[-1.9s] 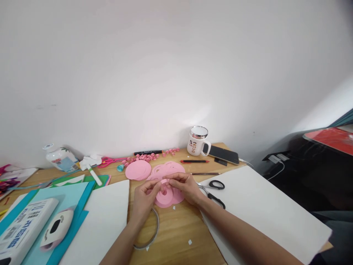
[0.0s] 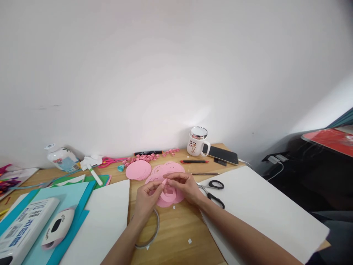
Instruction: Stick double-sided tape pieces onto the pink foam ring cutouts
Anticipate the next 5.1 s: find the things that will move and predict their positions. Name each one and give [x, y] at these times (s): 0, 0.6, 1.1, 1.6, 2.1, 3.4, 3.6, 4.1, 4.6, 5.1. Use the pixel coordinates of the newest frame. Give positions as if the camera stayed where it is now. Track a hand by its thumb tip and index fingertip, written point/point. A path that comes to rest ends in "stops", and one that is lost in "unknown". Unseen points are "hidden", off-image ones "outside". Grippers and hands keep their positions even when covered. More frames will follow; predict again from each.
pink spiral cutout: [168, 191] [167, 190] [167, 189] [167, 188] [167, 187] [167, 188] [166, 187] [167, 186] [166, 188] [164, 183]
left hand: [165, 184]/[168, 188] [165, 184]/[167, 190] [166, 184]/[168, 188] [166, 183]/[169, 189] [167, 184]/[169, 188] [167, 186]/[170, 186] [165, 185]/[169, 185] [167, 185]/[170, 188] [169, 189]/[169, 191] [162, 183]/[162, 181]
right hand: [169, 183]/[168, 179] [169, 183]/[168, 180] [169, 183]/[168, 181] [170, 182]/[168, 180] [170, 182]/[167, 179] [169, 187]/[171, 184] [169, 185]/[168, 183] [168, 189]/[169, 183] [165, 195]/[169, 189] [167, 188]/[166, 176]

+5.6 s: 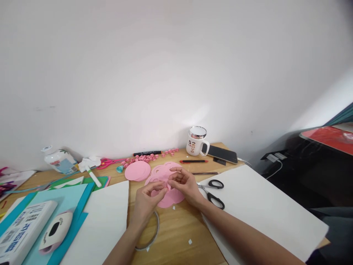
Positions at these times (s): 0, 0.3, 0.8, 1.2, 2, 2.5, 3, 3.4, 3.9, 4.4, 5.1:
right hand: [169, 182]/[171, 172] [169, 183]/[170, 174] [167, 183]/[169, 180] [164, 190]/[167, 186] [166, 187]/[169, 182] [165, 185]/[168, 181] [167, 186]/[165, 183] [168, 187]/[165, 182] [168, 188]/[165, 182] [168, 189]/[162, 189] [168, 189]/[163, 186]

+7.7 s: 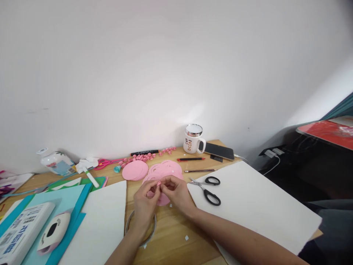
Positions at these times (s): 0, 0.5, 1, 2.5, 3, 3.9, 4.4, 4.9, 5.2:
pink spiral cutout: [159, 185] [159, 187] [158, 185] [156, 181] [148, 179] [154, 178] [154, 179] stops
roll of double-sided tape: [141, 225] [141, 225] [141, 225] [141, 225] [143, 220] [151, 219] stops
black-handled scissors: [205, 187] [205, 187] [205, 187] [205, 187] [205, 187] [205, 187] [204, 188] [197, 200] [174, 217]
left hand: [160, 186]/[162, 182] [161, 189]/[164, 186] [159, 187]/[158, 178] [155, 182]/[154, 176] [151, 180]/[151, 173] [155, 181]/[154, 176] [155, 182]/[155, 176] stops
right hand: [160, 185]/[159, 184] [162, 189]/[158, 189] [161, 187]/[160, 190] [160, 186]/[158, 184] [159, 224]/[156, 222] [168, 238]/[153, 236] [214, 194]/[203, 184] [197, 212]/[185, 187] [177, 230]/[165, 211]

